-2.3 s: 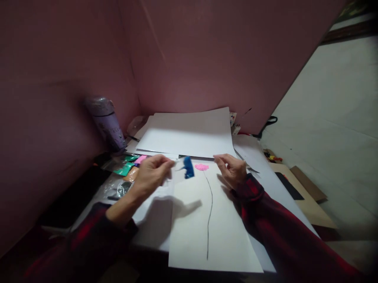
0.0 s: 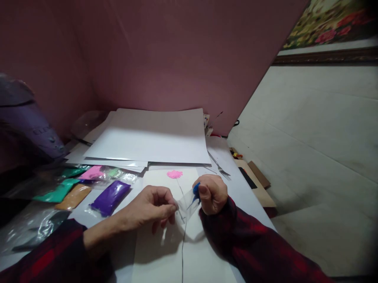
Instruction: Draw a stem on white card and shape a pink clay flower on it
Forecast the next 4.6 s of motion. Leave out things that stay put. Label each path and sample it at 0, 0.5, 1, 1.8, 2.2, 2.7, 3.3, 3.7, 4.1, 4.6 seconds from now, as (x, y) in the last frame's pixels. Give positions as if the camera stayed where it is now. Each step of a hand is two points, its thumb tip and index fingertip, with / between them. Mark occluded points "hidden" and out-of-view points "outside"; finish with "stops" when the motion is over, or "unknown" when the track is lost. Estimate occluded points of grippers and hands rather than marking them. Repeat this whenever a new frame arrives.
clear plastic bag of blue clay: (190, 200) (190, 197) (189, 198) (188, 215) stops
clear plastic fork: (206, 168) (206, 168) (206, 168) (206, 168) (208, 167) (211, 161) (202, 171) (192, 170) (189, 169) (188, 169)
left hand: (180, 207)/(171, 211) (178, 209)/(168, 213) (179, 213)/(170, 216) (182, 218)/(171, 225) (178, 221)/(171, 227) stops
right hand: (201, 187)/(198, 197) (201, 182)/(201, 195) (201, 183)/(200, 195) (212, 153)/(216, 162) (209, 167)/(210, 168) (217, 149)/(216, 154) (199, 163)/(199, 169) (183, 170)/(185, 174) stops

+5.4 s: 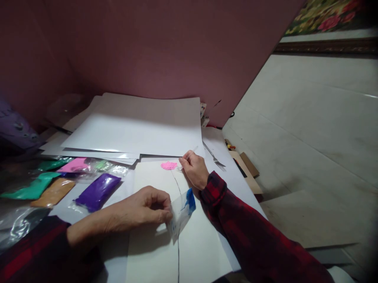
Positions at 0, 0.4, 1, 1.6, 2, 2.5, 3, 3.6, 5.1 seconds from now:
clear plastic bag of blue clay: (182, 211) (182, 210) (182, 210) (182, 210) (182, 208) (183, 206) (175, 185) (165, 175) (169, 182)
clear plastic fork: (186, 159) (185, 160) (184, 160) (189, 161) (202, 156) (208, 152) (201, 154) (201, 159) (201, 159)
left hand: (173, 216)/(166, 221) (172, 216)/(166, 221) (172, 215)/(167, 221) (172, 216)/(167, 221) (176, 209)/(167, 217) (175, 204)/(167, 216) (168, 182)/(160, 194) (166, 181)/(160, 190) (162, 189)/(175, 176)
right hand: (181, 158)/(183, 163) (179, 159)/(181, 164) (178, 160)/(180, 165) (186, 155)/(187, 160) (196, 150)/(196, 151) (205, 146)/(203, 144) (199, 155)/(194, 153) (170, 184)/(166, 189) (164, 203)/(164, 211)

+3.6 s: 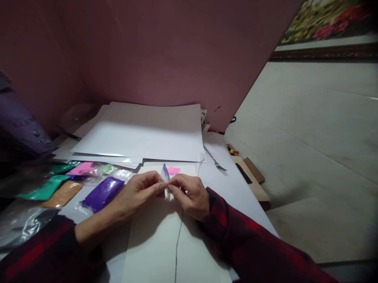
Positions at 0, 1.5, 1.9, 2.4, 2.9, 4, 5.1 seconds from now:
clear plastic bag of blue clay: (166, 178) (170, 184) (170, 185) (161, 183) (163, 181) (161, 177) (163, 180)
left hand: (167, 183)/(161, 192) (164, 192)/(176, 179) (170, 195)/(178, 182) (164, 185)/(171, 177) (163, 184)/(167, 174) (163, 182)/(168, 170) (164, 185)/(172, 174)
right hand: (171, 186)/(167, 191) (165, 204)/(165, 213) (163, 208)/(162, 218) (187, 173)/(185, 175) (176, 170)/(176, 175) (167, 180)/(170, 174) (175, 172)/(175, 172)

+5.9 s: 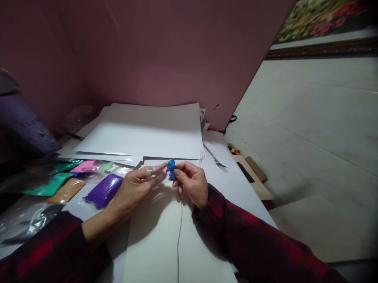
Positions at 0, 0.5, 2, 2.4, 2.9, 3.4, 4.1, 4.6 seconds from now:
left hand: (164, 176)/(166, 165) (166, 175)/(169, 166) (168, 179)/(171, 177) (168, 179)/(173, 178) (167, 177)/(172, 178) (166, 180)/(177, 181) (166, 180)/(179, 177) (172, 183)/(178, 191)
right hand: (173, 169)/(171, 171) (174, 170)/(175, 172) (177, 169)/(180, 172) (179, 166)/(180, 172) (179, 165)/(180, 172) (178, 167)/(181, 173) (179, 166)/(182, 172) (174, 169)/(175, 177)

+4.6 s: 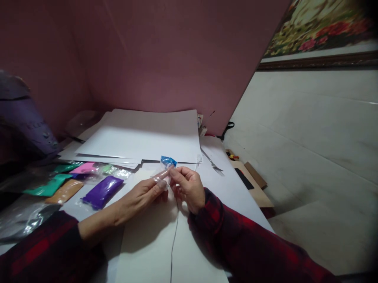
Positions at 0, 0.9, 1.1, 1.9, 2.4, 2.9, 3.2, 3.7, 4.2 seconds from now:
clear plastic bag of blue clay: (165, 170) (160, 169) (158, 166) (158, 187) (159, 192) (157, 195) (157, 199) (167, 184) (166, 184)
left hand: (169, 183)/(175, 192) (155, 166)/(152, 169) (155, 166)/(151, 169) (163, 176)/(162, 182) (164, 178)/(163, 180) (165, 178)/(161, 182) (165, 181)/(159, 186) (160, 176)/(159, 182) (161, 174)/(160, 180)
right hand: (171, 170)/(172, 179) (179, 164)/(179, 170) (173, 170)/(172, 173) (164, 188)/(158, 185) (160, 193)/(155, 187) (157, 199)/(153, 195) (157, 205)/(149, 199) (170, 186)/(161, 176) (169, 185)/(161, 179)

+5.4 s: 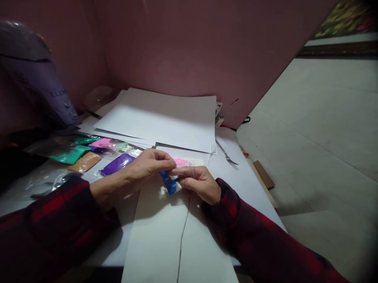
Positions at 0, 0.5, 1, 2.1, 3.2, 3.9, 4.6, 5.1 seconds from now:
clear plastic bag of blue clay: (174, 178) (173, 178) (178, 172) (176, 173) (180, 167) stops
left hand: (180, 164)/(173, 169) (180, 166)/(173, 169) (179, 158)/(175, 165) (179, 161)/(174, 164) (176, 157)/(173, 162) (175, 160)/(177, 162) (175, 158)/(177, 161) (177, 162)/(176, 165)
right hand: (180, 183)/(169, 174) (176, 187)/(165, 179) (177, 172)/(174, 167) (175, 177)/(169, 169) (179, 174)/(174, 160) (181, 178)/(174, 162) (181, 176)/(175, 159) (183, 175)/(177, 164)

